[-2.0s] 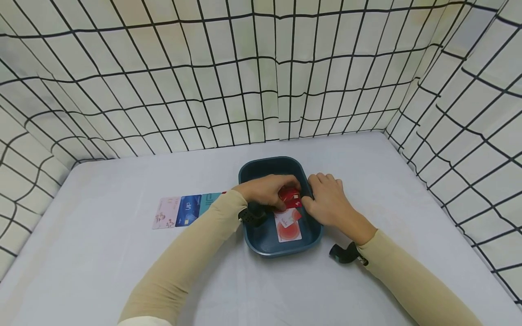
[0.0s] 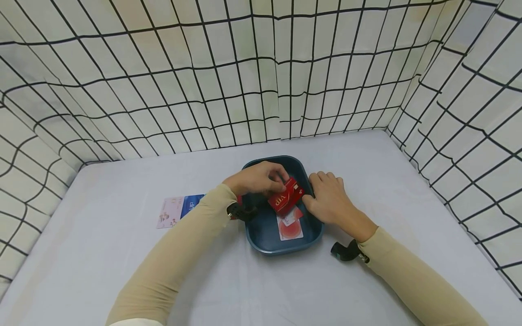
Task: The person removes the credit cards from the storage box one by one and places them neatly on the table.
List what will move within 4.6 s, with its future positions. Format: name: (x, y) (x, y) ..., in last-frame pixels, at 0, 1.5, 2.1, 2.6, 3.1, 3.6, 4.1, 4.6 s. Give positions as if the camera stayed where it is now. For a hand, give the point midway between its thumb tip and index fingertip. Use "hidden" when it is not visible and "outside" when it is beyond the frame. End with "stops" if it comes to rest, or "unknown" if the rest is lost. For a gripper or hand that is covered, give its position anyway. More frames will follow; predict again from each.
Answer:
red VIP card: (286, 197) (275, 191) (265, 193) (255, 194) (239, 200) (225, 202) (205, 207) (184, 200)
left hand: (276, 185) (261, 179) (251, 182) (240, 184) (225, 189) (209, 195) (188, 201) (166, 193)

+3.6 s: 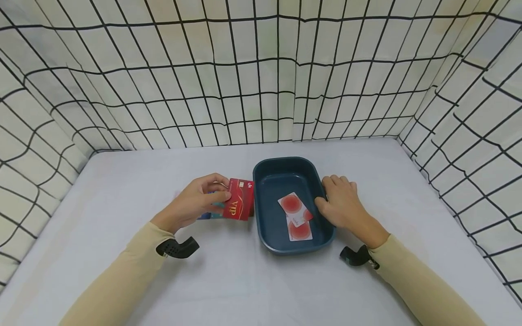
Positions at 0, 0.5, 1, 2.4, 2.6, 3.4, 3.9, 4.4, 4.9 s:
red VIP card: (238, 199) (215, 202) (194, 192) (162, 194) (160, 196) (158, 200) stops
left hand: (222, 191) (201, 196) (180, 187) (149, 189) (147, 191) (143, 192) stops

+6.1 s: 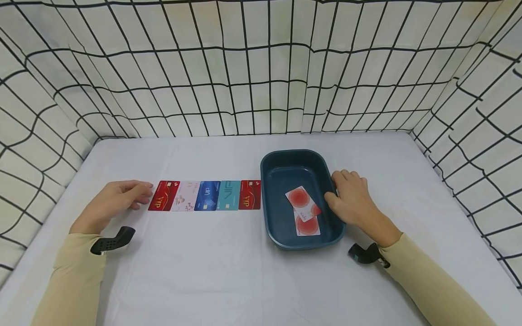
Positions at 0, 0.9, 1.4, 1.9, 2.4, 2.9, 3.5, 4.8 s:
left hand: (144, 187) (170, 179) (196, 175) (225, 168) (250, 168) (274, 171) (299, 175) (305, 198)

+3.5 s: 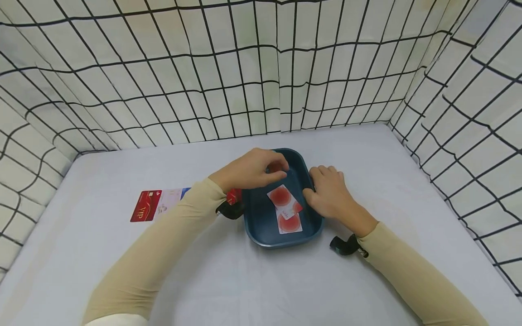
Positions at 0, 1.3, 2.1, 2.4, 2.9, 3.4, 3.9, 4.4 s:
left hand: (276, 174) (285, 197) (285, 202) (285, 204) (284, 204) (285, 201) (284, 196) (285, 193)

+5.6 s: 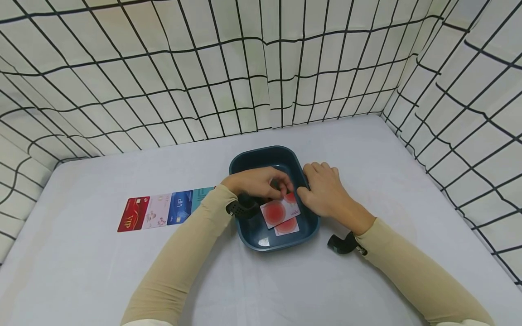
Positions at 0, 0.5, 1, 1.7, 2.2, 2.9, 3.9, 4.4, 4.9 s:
white card with red circles: (280, 210) (282, 211) (285, 208) (279, 199) (267, 193) (248, 188) (215, 205) (217, 220) (218, 227)
left hand: (277, 195) (276, 196) (277, 191) (272, 185) (257, 176) (232, 175) (196, 196) (198, 211) (199, 216)

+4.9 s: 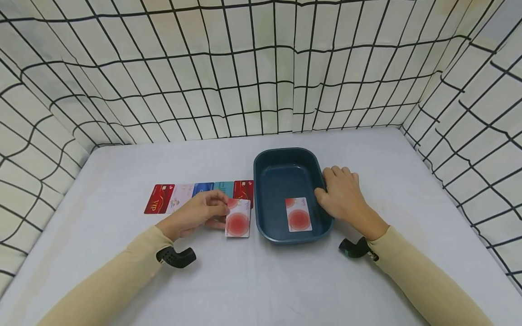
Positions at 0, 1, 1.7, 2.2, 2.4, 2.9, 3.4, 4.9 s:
white card with red circles: (237, 218) (240, 223) (244, 226) stops
left hand: (221, 207) (224, 211) (223, 214) (220, 202) (220, 194) (235, 176) (260, 172) (288, 198)

